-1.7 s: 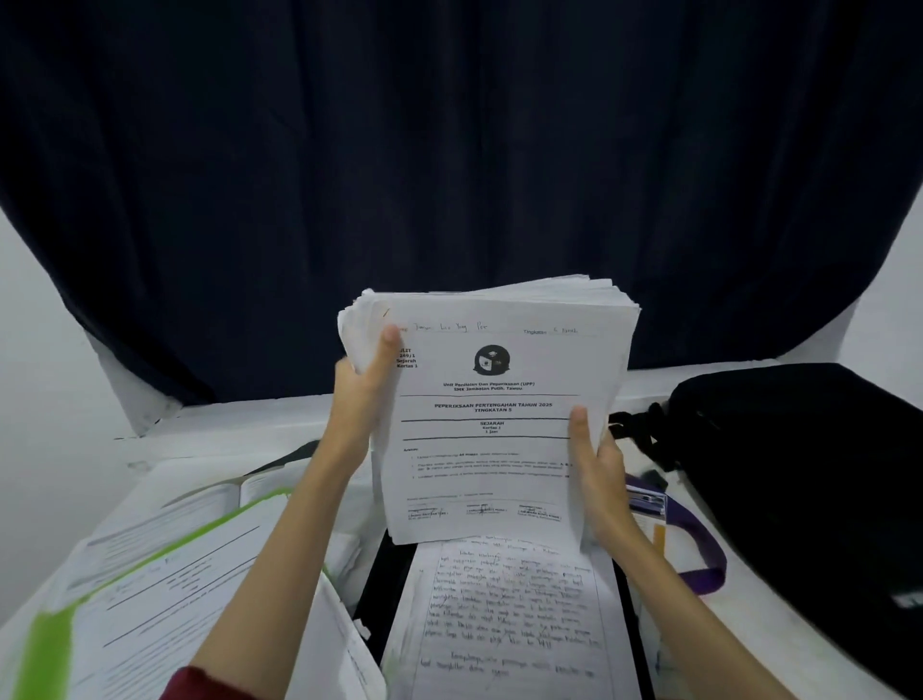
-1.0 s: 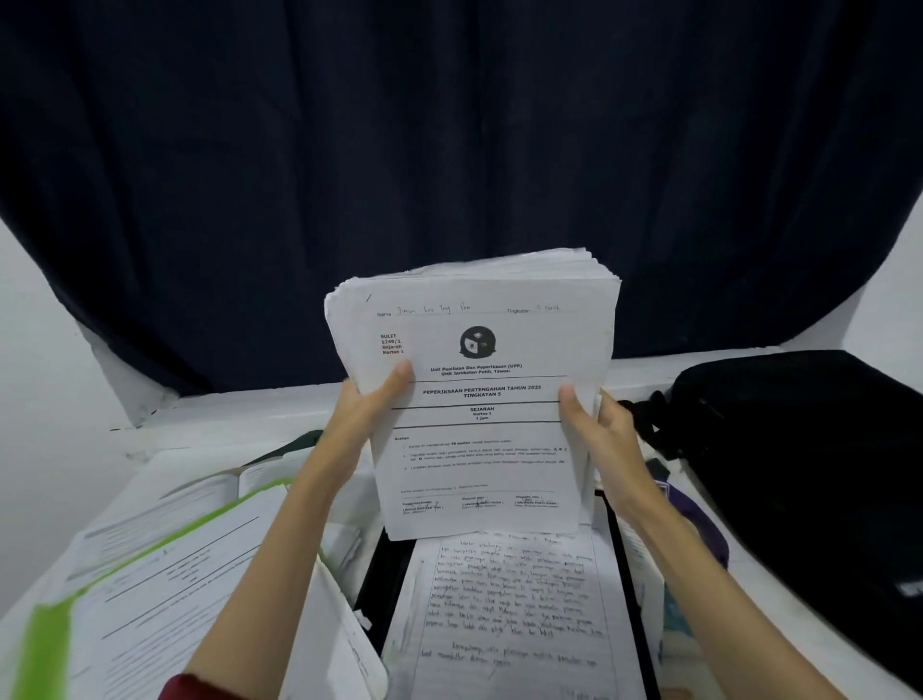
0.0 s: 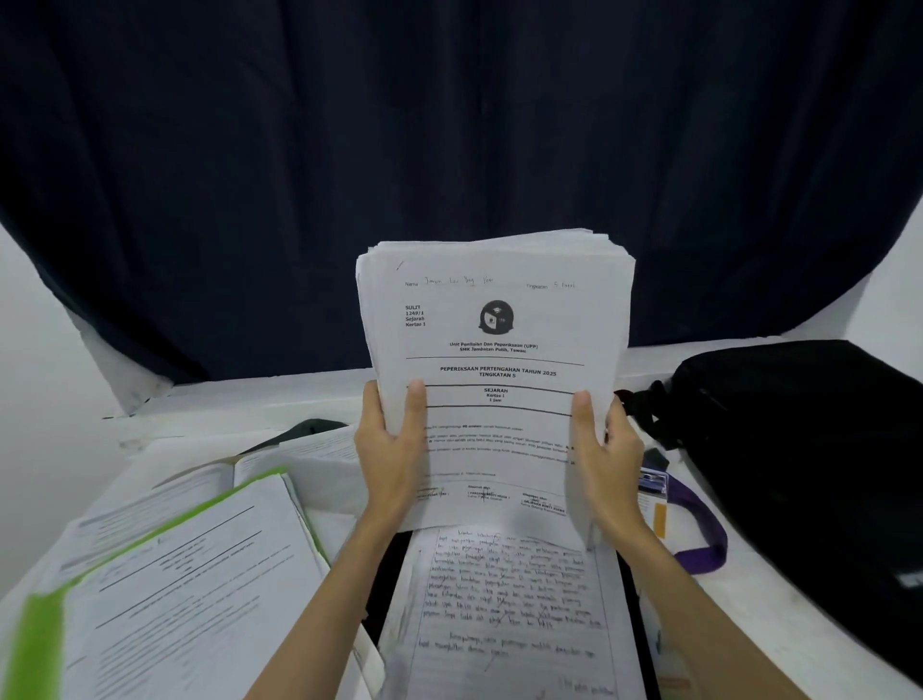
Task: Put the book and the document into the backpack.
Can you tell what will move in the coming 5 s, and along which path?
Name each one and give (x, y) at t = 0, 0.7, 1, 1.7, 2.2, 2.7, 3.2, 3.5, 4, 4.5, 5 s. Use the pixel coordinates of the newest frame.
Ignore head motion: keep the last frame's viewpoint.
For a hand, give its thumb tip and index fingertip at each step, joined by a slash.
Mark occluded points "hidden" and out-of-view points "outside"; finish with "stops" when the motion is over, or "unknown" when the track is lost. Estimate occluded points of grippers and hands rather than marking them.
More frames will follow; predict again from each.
stack of printed exam papers: (495, 387) (487, 389) (451, 346) (234, 649) (267, 589) (520, 548) (502, 414) (492, 411) (495, 422) (499, 543) (501, 549)
green folder with clear cover: (185, 599) (185, 599) (185, 599) (185, 599) (182, 684) (492, 583) (491, 690) (491, 690) (491, 690) (491, 690) (359, 623)
left hand: (418, 378)/(412, 381) (408, 394)/(402, 383) (363, 355)/(369, 359) (98, 659)/(122, 698) (149, 595)/(174, 606) (433, 504)/(425, 513) (418, 412)/(421, 391) (419, 416)/(422, 406) (408, 398)/(420, 426) (437, 509)/(408, 555) (222, 583)/(174, 578)
right hand: (582, 394)/(572, 394) (565, 406)/(570, 399) (538, 356)/(538, 356) (295, 547)/(308, 516) (327, 490)/(333, 459) (576, 497)/(581, 477) (581, 408)/(578, 387) (579, 409)/(564, 390) (576, 375)/(570, 389) (565, 481)/(575, 498) (381, 533)/(392, 514)

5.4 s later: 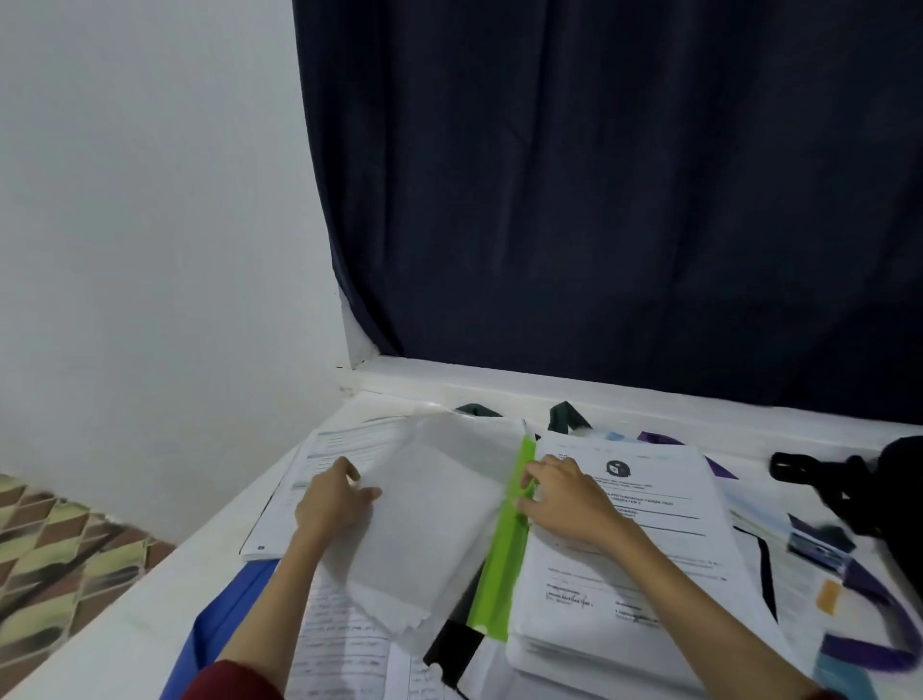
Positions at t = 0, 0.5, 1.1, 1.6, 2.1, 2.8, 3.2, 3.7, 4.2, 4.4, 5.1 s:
stack of printed exam papers: (632, 543) (630, 544) (640, 550) (644, 552) (658, 498) (642, 416) (643, 413) (689, 421) (681, 416) (666, 413) (722, 405)
green folder with clear cover: (505, 534) (521, 526) (653, 541) (651, 537) (670, 474) (666, 388) (664, 382) (702, 392) (694, 393) (681, 390) (760, 385)
left hand: (376, 485)/(354, 480) (451, 437)/(447, 437) (591, 499)/(624, 498) (561, 508)/(542, 507) (580, 457)/(578, 438) (578, 413)/(573, 396) (574, 403)/(569, 386) (614, 418)/(608, 410) (616, 447)/(603, 423) (602, 449)/(597, 433) (636, 414)/(619, 410)
right hand: (514, 490)/(521, 481) (557, 442)/(549, 462) (695, 528)/(687, 521) (697, 514)/(719, 540) (712, 437)/(705, 430) (694, 421)/(691, 405) (688, 420)/(694, 404) (739, 436)/(734, 415) (796, 414)/(769, 417) (788, 414)/(766, 437) (772, 465)/(764, 435)

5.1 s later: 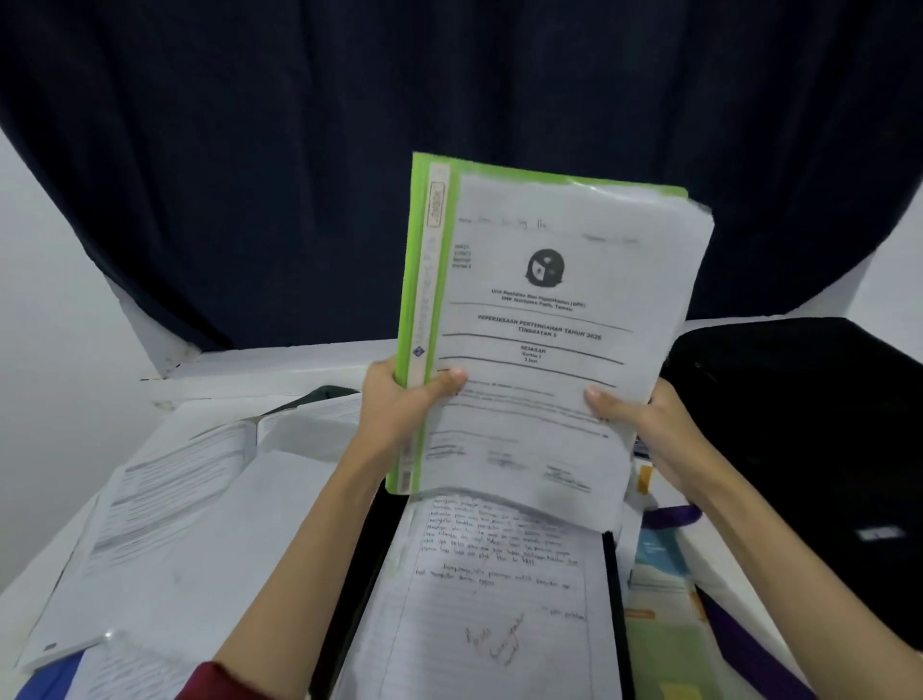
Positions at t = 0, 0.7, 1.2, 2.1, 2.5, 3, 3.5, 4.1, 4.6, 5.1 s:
stack of printed exam papers: (539, 346) (912, 465) outside outside outside outside outside outside outside outside
green folder with clear cover: (531, 343) (896, 462) outside outside outside outside outside outside outside outside
black backpack: (808, 462) (808, 462) outside outside outside outside outside outside outside outside
left hand: (466, 372)/(451, 372) (791, 377)/(782, 397) outside (831, 300)/(842, 303) outside outside outside outside outside outside
right hand: (585, 393)/(577, 366) outside outside outside outside outside outside outside outside outside

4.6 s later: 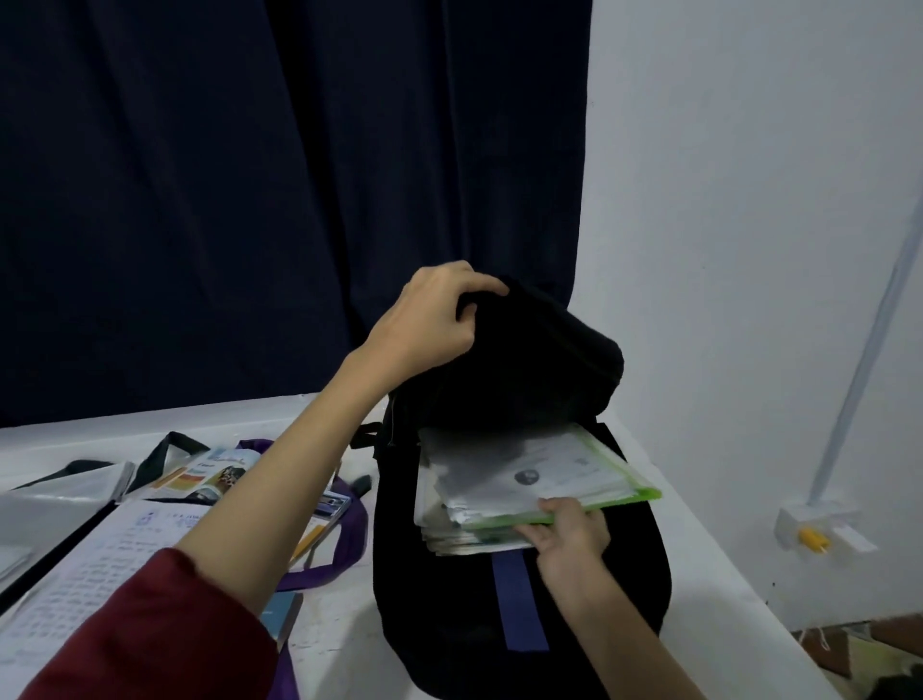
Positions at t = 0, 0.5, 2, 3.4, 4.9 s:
stack of printed exam papers: (526, 473) (503, 475) hidden hidden hidden
green folder with clear cover: (534, 476) (511, 482) hidden hidden hidden
black folder with handwritten notes: (94, 577) (94, 577) (46, 663) outside outside
black backpack: (516, 498) (516, 494) (340, 488) stops
left hand: (466, 302)/(505, 284) (461, 299)/(501, 282) outside (28, 542)/(68, 520) outside
right hand: (532, 506)/(559, 489) (506, 500)/(516, 533) (133, 562)/(160, 535) (103, 465)/(114, 486) outside

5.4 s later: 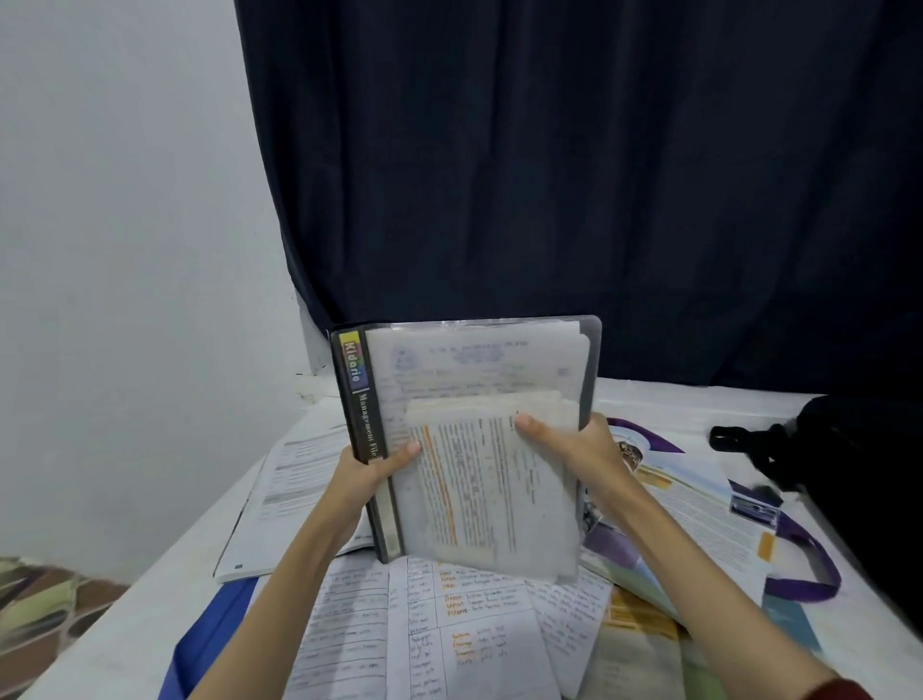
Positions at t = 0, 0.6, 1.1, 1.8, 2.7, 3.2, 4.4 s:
black folder with handwritten notes: (469, 445) (582, 421) outside outside outside outside outside
black backpack: (868, 498) (868, 498) (868, 498) outside outside outside outside
left hand: (430, 443)/(418, 427) (517, 397)/(493, 383) (891, 444)/(915, 376) outside outside outside outside
right hand: (519, 413)/(525, 415) (664, 417)/(665, 389) outside outside outside outside outside

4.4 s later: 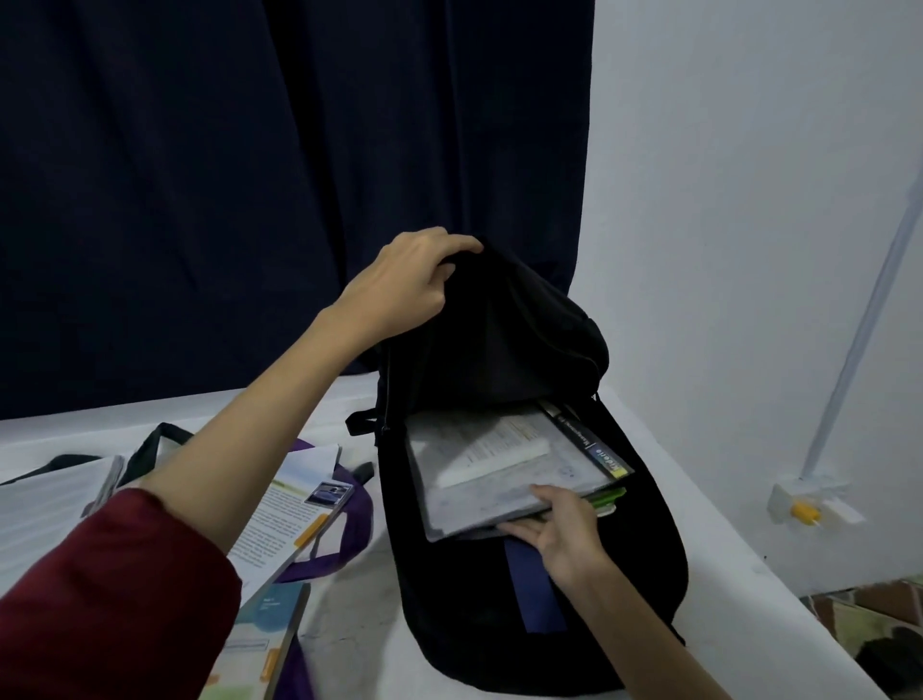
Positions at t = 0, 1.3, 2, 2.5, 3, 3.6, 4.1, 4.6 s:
black backpack: (522, 483) (517, 489) (380, 438) stops
OMG Modul Bahasa Melayu book: (50, 508) (50, 508) (50, 508) (50, 508) outside (82, 541) (83, 486) (55, 467)
left hand: (446, 261)/(480, 238) (436, 283)/(472, 259) (327, 434)/(349, 427) outside outside outside outside outside
right hand: (524, 488)/(532, 478) (592, 476)/(597, 449) (412, 418)/(404, 409) outside outside (70, 518)/(70, 521) (30, 499)/(82, 484) outside/(17, 403)

